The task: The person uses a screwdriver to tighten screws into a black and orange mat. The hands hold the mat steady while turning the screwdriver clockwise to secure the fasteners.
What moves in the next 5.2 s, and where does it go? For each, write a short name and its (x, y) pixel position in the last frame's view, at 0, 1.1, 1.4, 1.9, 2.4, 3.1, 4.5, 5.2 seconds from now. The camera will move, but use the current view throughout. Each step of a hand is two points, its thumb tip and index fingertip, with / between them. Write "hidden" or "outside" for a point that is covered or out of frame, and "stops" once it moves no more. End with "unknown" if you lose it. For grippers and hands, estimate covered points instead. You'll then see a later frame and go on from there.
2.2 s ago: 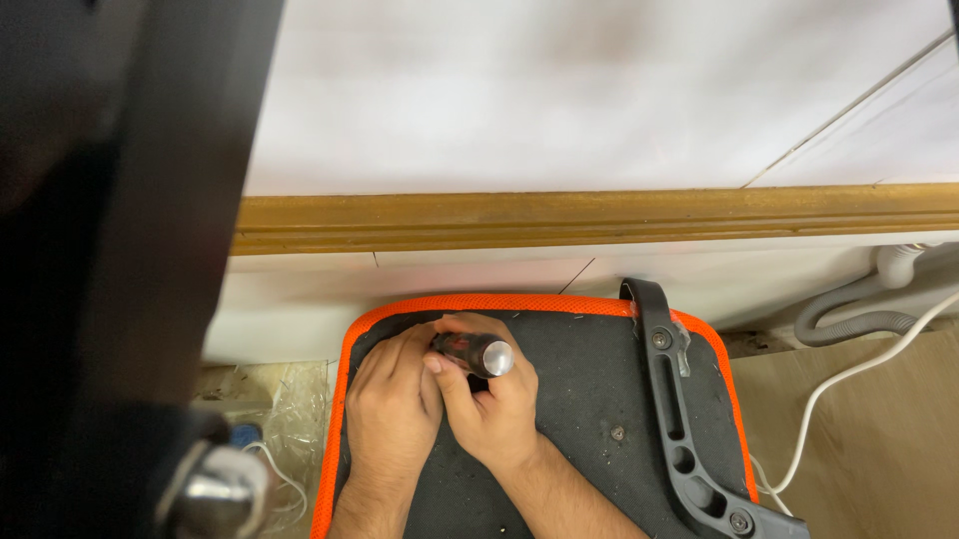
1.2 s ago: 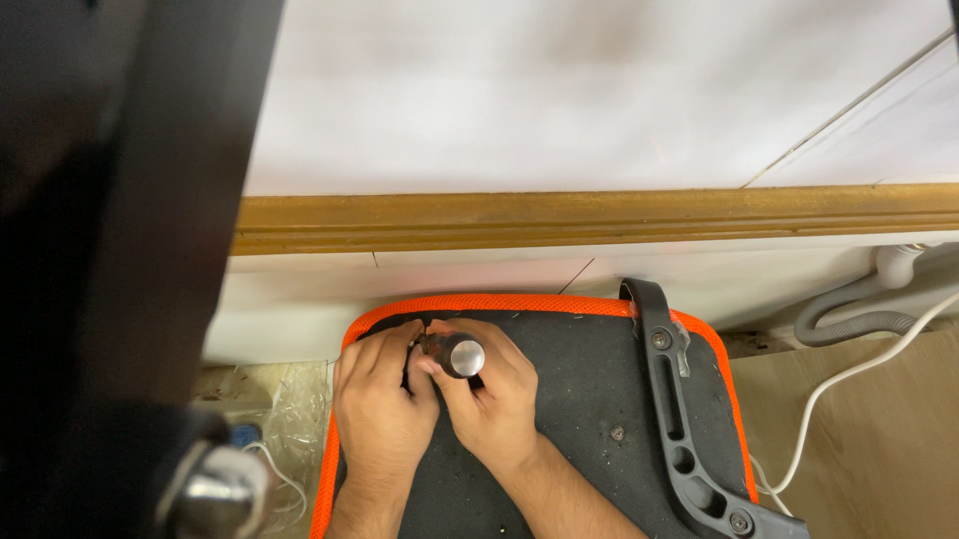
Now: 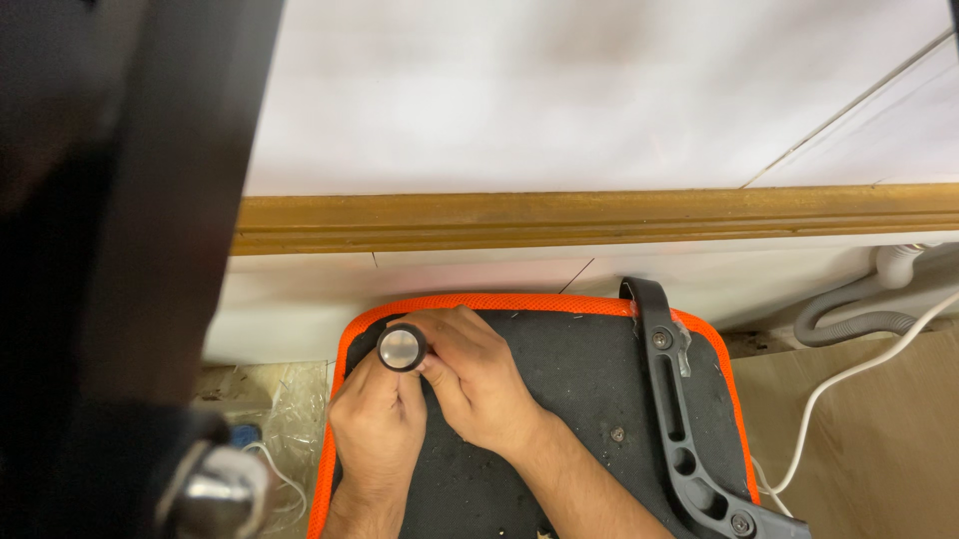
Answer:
black and red screwdriver with metal cap: (402, 349) (457, 361) (467, 394) (465, 379) (449, 377) (388, 374) stops
left hand: (404, 353)/(406, 355) (424, 352)/(430, 331) (424, 354)/(420, 348) (425, 350)/(429, 337) (420, 356)/(426, 332) (426, 341)/(415, 340) stops
right hand: (415, 353)/(404, 330) (434, 367)/(435, 324) (405, 384)/(434, 341) (417, 372)/(439, 329) (433, 357)/(444, 321) (450, 381)/(466, 387) (461, 380)/(490, 353) (523, 332)/(495, 279)

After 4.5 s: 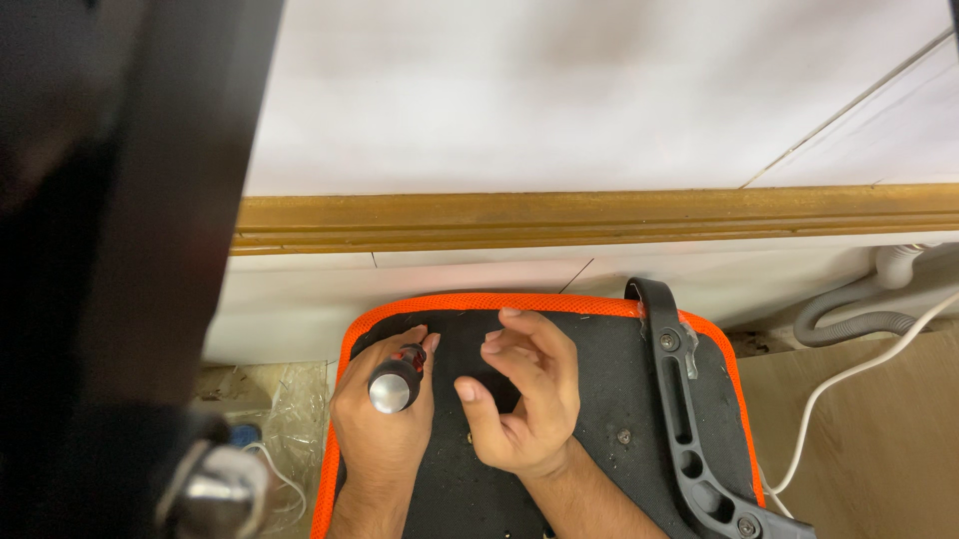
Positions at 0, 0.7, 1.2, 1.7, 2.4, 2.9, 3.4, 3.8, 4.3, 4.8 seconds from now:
black and red screwdriver with metal cap: (399, 377) (391, 377) (397, 380) (394, 378) (396, 381) (396, 384) (429, 390) (422, 402) (416, 392) (395, 331)
right hand: (462, 379)/(492, 352) (525, 331)/(496, 277) (488, 328)/(490, 271) (510, 300)/(510, 260) (501, 307)/(510, 277) (496, 323)/(488, 262) (441, 392)/(432, 335) (434, 369)/(428, 349) (424, 382)/(431, 347) (420, 368)/(424, 338)

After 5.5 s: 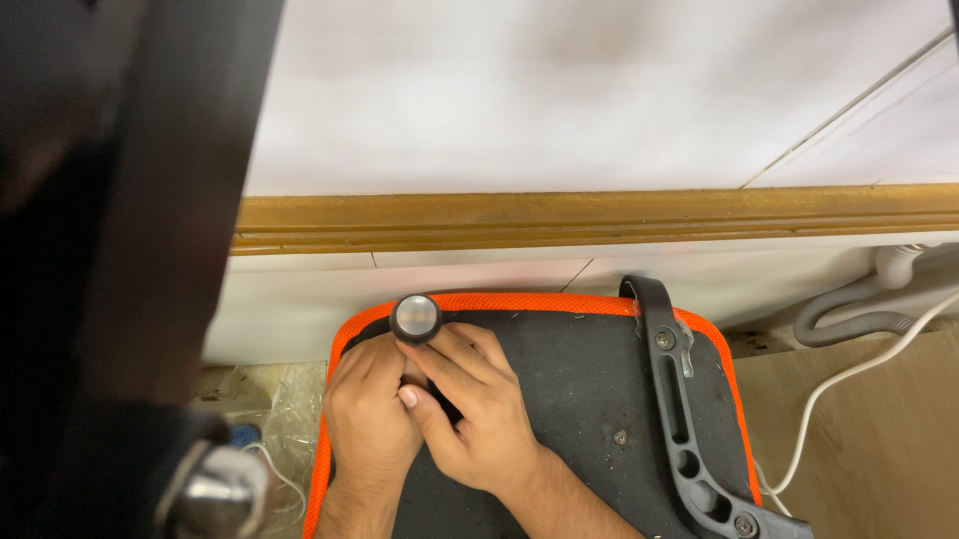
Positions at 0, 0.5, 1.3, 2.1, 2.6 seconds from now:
black and red screwdriver with metal cap: (415, 322) (422, 331) (439, 328) (416, 332) (415, 326)
left hand: (421, 361)/(411, 366) (417, 358)/(406, 338) (410, 358)/(405, 343) (398, 367)/(393, 345) (400, 365)/(395, 344)

